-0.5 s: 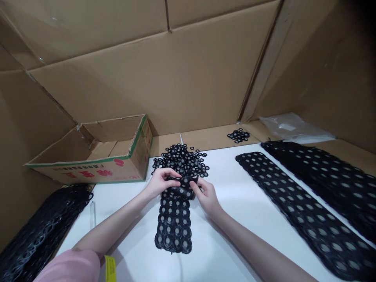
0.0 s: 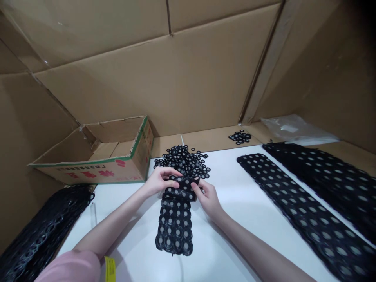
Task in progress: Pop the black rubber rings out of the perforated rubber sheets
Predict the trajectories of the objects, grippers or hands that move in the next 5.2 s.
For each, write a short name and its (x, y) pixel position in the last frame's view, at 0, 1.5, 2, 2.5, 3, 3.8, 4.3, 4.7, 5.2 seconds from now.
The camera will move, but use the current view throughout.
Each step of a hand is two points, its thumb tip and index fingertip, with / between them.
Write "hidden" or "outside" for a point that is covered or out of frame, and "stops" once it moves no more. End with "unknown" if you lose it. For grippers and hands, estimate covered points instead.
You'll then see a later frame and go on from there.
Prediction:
left hand: (181, 186)/(182, 176) (171, 155)/(170, 155) (176, 158)/(182, 156) (189, 181)/(189, 175) (189, 181)/(190, 179) (189, 180)/(189, 179) (188, 170)/(186, 175) (191, 177)/(189, 180) (176, 145)/(176, 147)
right hand: (192, 181)/(194, 190) (191, 181)/(193, 188) (193, 179)/(194, 185) (188, 183)/(190, 184) (189, 184)/(193, 189) (189, 183)/(190, 185) (185, 186)/(190, 196) (185, 186)/(192, 197) (186, 186)/(195, 198)

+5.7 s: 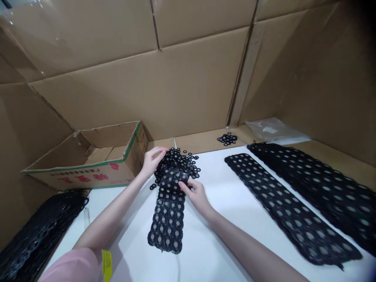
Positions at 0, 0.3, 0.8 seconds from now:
black perforated rubber sheet: (169, 211) (170, 211) (177, 208)
left hand: (167, 153)/(171, 153) (176, 181)/(177, 170) (175, 179)/(173, 174)
right hand: (180, 181)/(187, 191) (180, 182)/(186, 190) (182, 178)/(183, 183)

